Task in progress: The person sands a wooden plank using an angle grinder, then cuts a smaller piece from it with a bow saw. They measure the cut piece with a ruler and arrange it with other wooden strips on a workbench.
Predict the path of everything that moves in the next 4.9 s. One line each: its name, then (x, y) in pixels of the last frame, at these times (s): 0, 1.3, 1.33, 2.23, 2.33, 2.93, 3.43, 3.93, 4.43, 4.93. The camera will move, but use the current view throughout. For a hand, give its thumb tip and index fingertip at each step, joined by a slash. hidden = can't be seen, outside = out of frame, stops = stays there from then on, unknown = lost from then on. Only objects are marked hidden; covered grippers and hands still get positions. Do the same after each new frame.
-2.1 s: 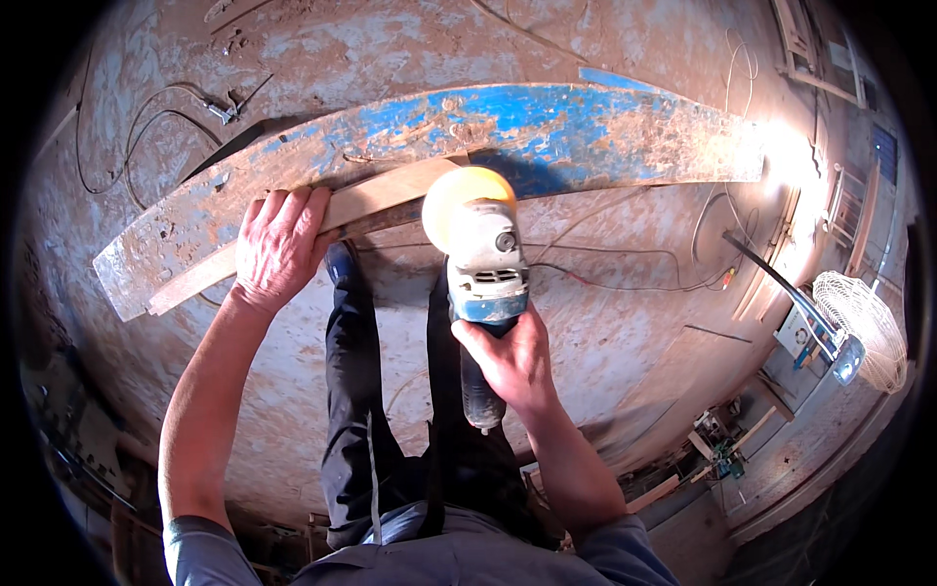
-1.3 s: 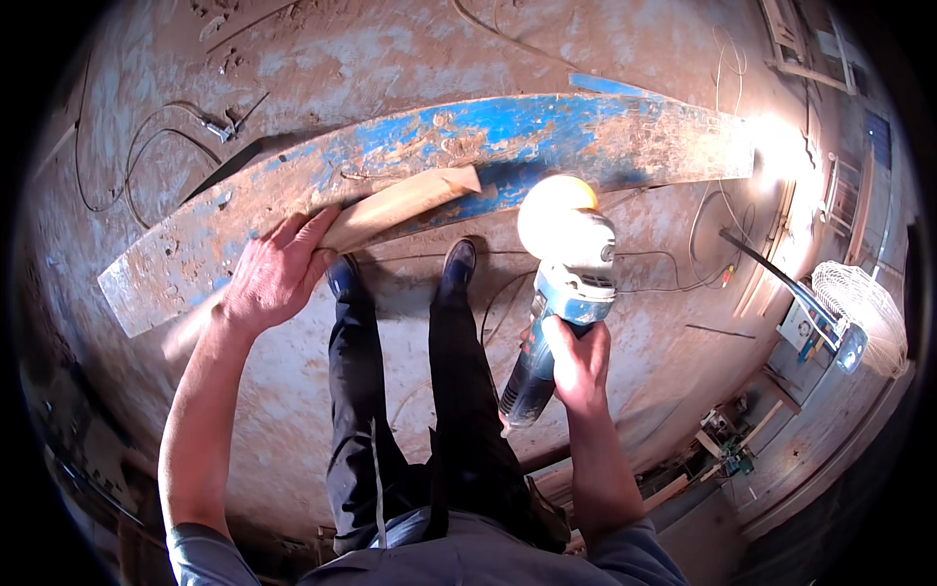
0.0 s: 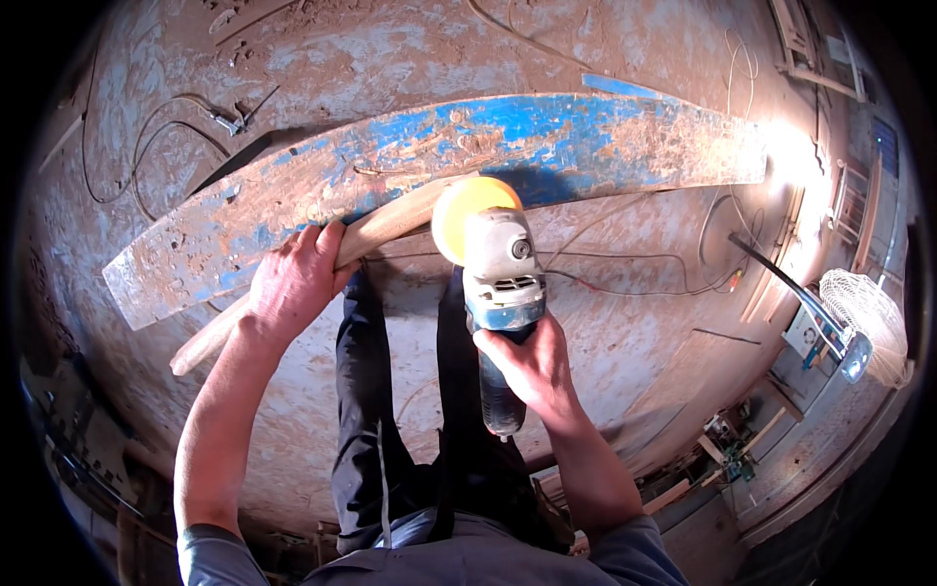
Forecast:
angle grinder with sanding disc: (501, 293) (510, 297) (519, 295) (535, 290) (543, 292) (509, 290) (590, 315) (628, 350) (676, 474) (595, 533)
narrow wooden plank: (329, 252) (331, 254) (330, 255) (335, 248) (335, 248) (334, 248) (345, 262) (360, 431) (541, 483) (577, 536)
left hand: (347, 270)/(333, 226) (344, 272)/(335, 227) (344, 271)/(334, 227) (343, 263)/(334, 228) (342, 264)/(332, 227) (344, 265)/(332, 228) (335, 300)/(323, 267) (377, 457)/(370, 422) (511, 518)/(498, 504) (556, 536)/(594, 543)
right hand: (476, 335)/(493, 303) (481, 336)/(498, 308) (490, 331)/(505, 307) (506, 317)/(512, 303) (512, 316)/(515, 306) (484, 321)/(497, 300) (599, 343)/(576, 314) (638, 339)/(624, 323) (700, 477)/(688, 461) (607, 540)/(609, 524)

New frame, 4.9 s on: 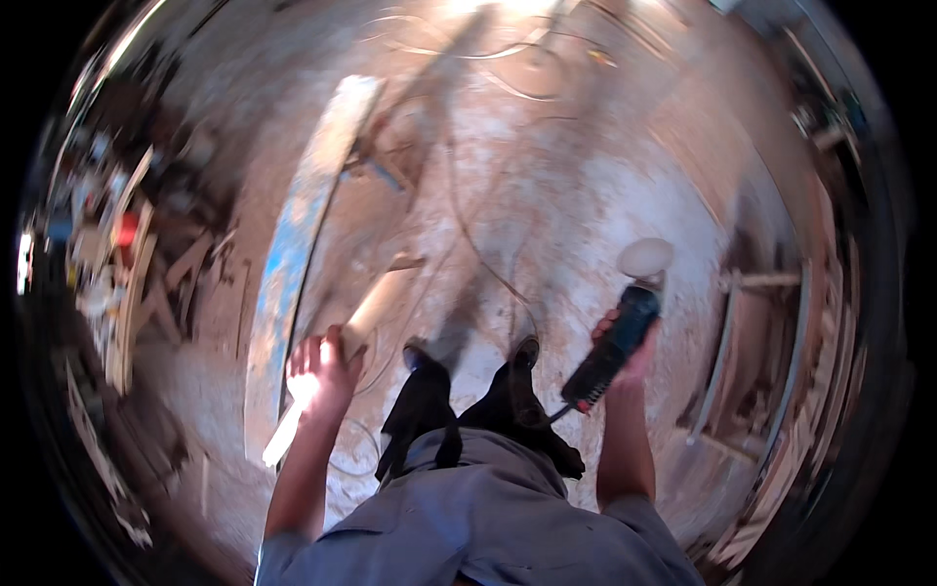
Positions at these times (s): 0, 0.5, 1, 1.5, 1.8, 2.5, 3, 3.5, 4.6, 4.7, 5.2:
angle grinder with sanding disc: (621, 330) (760, 359) (771, 378) (796, 360) (807, 340) (811, 335) (815, 335) hidden hidden hidden hidden
narrow wooden plank: (348, 340) (506, 312) (594, 237) (651, 211) (697, 224) (769, 225) (760, 244) (707, 233) (285, 303) (281, 295) (275, 300)
left hand: (354, 353)/(332, 331) (517, 318)/(497, 304) (598, 250)/(583, 233) (654, 220)/(646, 210) (700, 233)/(692, 229) (775, 248)/(765, 231) (769, 242)/(751, 241) (721, 243)/(697, 236) (310, 281)/(299, 269) (301, 281)/(290, 269) (291, 291)/(273, 280)
right hand: (658, 318)/(616, 307) (780, 372)/(768, 340) (785, 387)/(772, 367) (808, 358)/(794, 352) (814, 336)/(804, 335) (815, 322)/(809, 329) (818, 319)/(813, 327) (820, 280)/(818, 288) (426, 160)/(432, 162) (388, 170)/(397, 170) (358, 168)/(355, 174)

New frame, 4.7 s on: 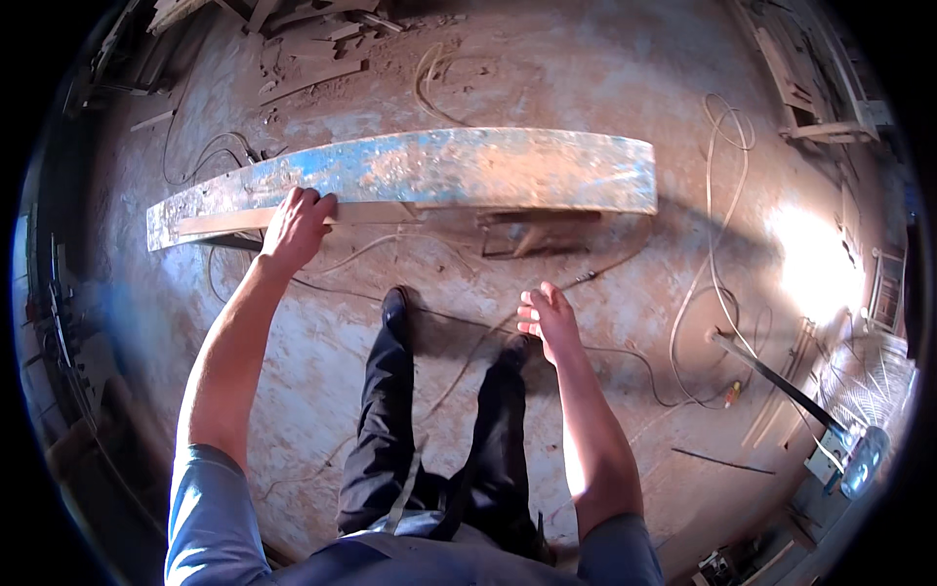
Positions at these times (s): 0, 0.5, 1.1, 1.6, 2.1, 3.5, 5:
narrow wooden plank: (290, 217) (294, 189) (286, 191) (257, 186) stops
wooden bow saw: (534, 234) (534, 234) (626, 299) (695, 117) (447, 138) (420, 147) (413, 171)
left hand: (323, 231)/(332, 206) (316, 207)/(320, 170) (376, 206)/(364, 169) (326, 192)/(317, 163) (322, 185)/(302, 160) (323, 182)/(303, 162) (319, 187)/(298, 167)
right hand: (532, 293)/(541, 286) (535, 220)/(527, 212) (642, 340)/(633, 354) (647, 391)/(620, 397) (461, 272)/(443, 276) (456, 263)/(439, 273) (443, 270)/(435, 273)

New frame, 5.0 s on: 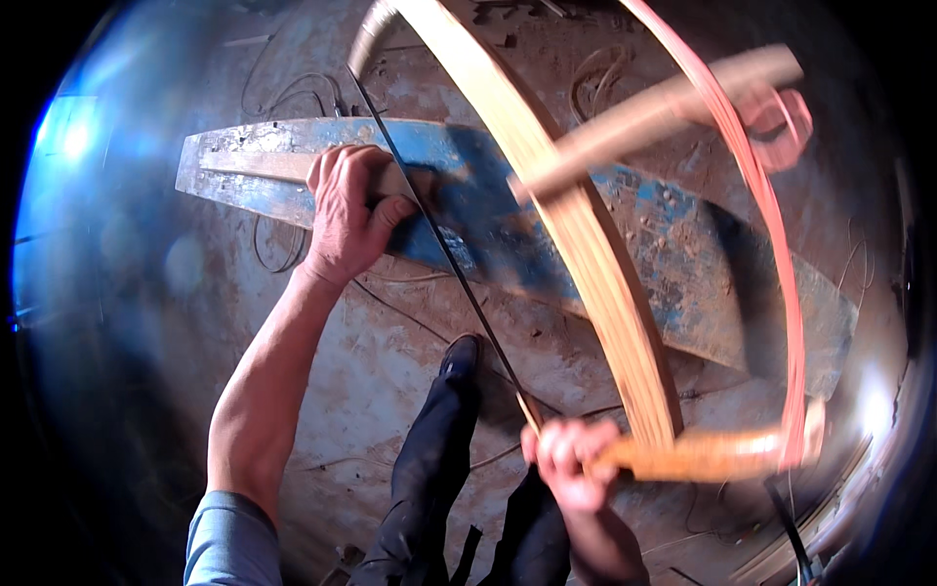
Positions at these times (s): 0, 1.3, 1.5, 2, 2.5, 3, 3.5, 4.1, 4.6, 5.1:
narrow wooden plank: (305, 167) (303, 173) (302, 171) (303, 176) (426, 307) (366, 485) (318, 480) (75, 476) outside (195, 579)
wooden bow saw: (583, 234) (574, 170) (617, 179) hidden (811, 508) (716, 388) (680, 368) stops
left hand: (412, 204)/(383, 157) (396, 204)/(374, 159) (407, 204)/(376, 158) (388, 211)/(389, 157) (439, 351)/(439, 288) (451, 415)/(430, 350) (379, 413)/(398, 317) unknown
right hand: (600, 461)/(578, 448) (641, 346)/(599, 361) (666, 398)/(615, 397) unknown

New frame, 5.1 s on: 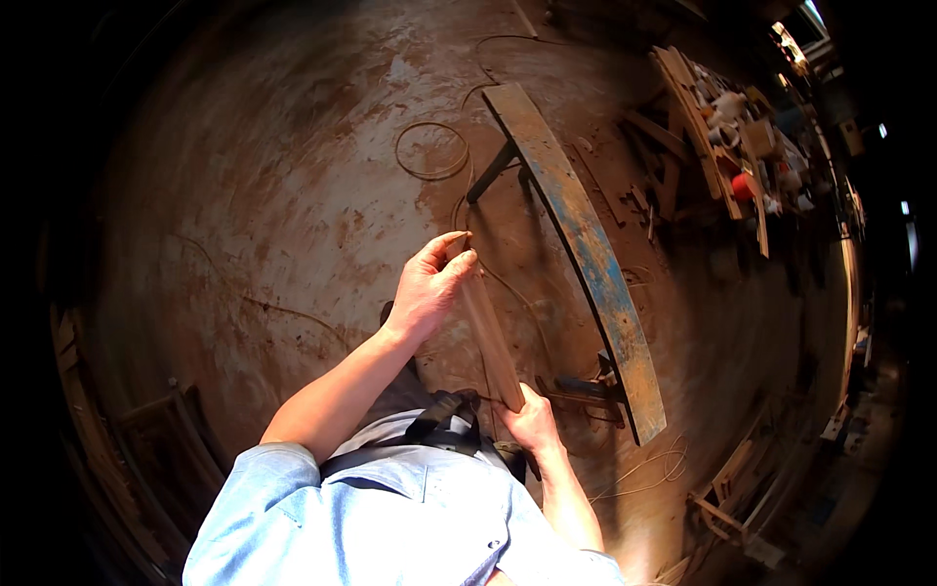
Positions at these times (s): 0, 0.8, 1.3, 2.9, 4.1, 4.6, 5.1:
narrow wooden plank: (489, 328) (371, 226) (380, 194) (349, 54) outside outside outside
left hand: (468, 256)/(468, 237) (305, 170)/(326, 171) (311, 157)/(322, 156) (292, 28)/(295, 27) outside outside outside
right hand: (493, 405)/(505, 384) (426, 305)/(428, 309) (454, 245)/(444, 271) (375, 100)/(391, 85) (438, 12)/(455, 21) outside outside

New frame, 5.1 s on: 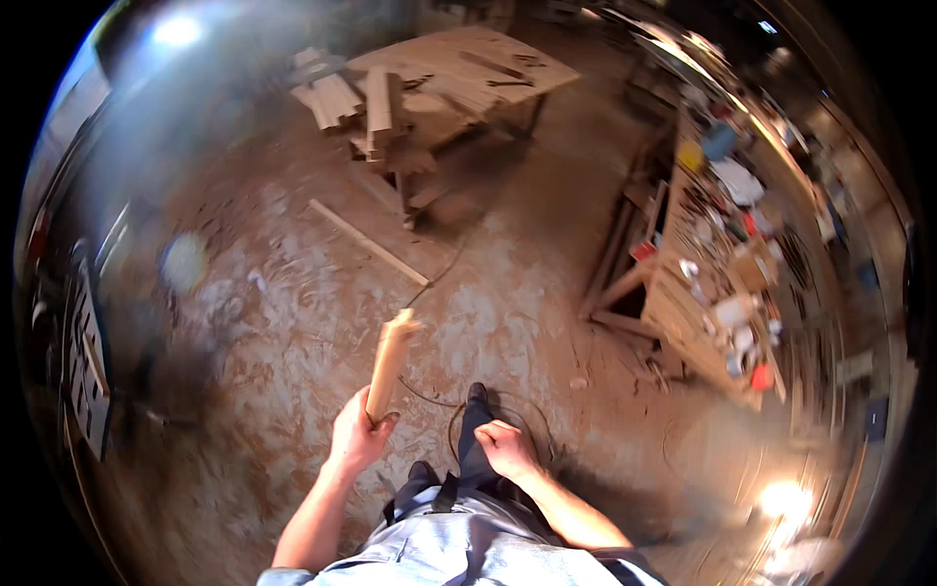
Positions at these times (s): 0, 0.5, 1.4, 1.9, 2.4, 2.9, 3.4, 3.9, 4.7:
narrow wooden plank: (382, 384) (355, 474) (361, 337) (491, 216) (524, 167) (587, 143) (653, 148) (676, 160) (677, 175)
wooden T-shaped bevel ruler: hidden hidden hidden (708, 225) (708, 225) (708, 225) (708, 225) (704, 232) (668, 225)
left hand: (394, 419)/(377, 394) (370, 491)/(363, 495) (357, 355)/(347, 354) (494, 223)/(481, 221) (529, 171)/(516, 169) (589, 147)/(582, 144) (655, 148)/(648, 148) (676, 156)/(671, 158) (677, 171)/(672, 179)
right hand: (478, 434)/(478, 429) (555, 342)/(556, 342) (574, 335)/(570, 336) (625, 270)/(621, 274) (661, 232)/(656, 238) (693, 223)/(692, 230) (694, 224)/(692, 226) (688, 225)/(684, 231) (649, 217)/(647, 224)

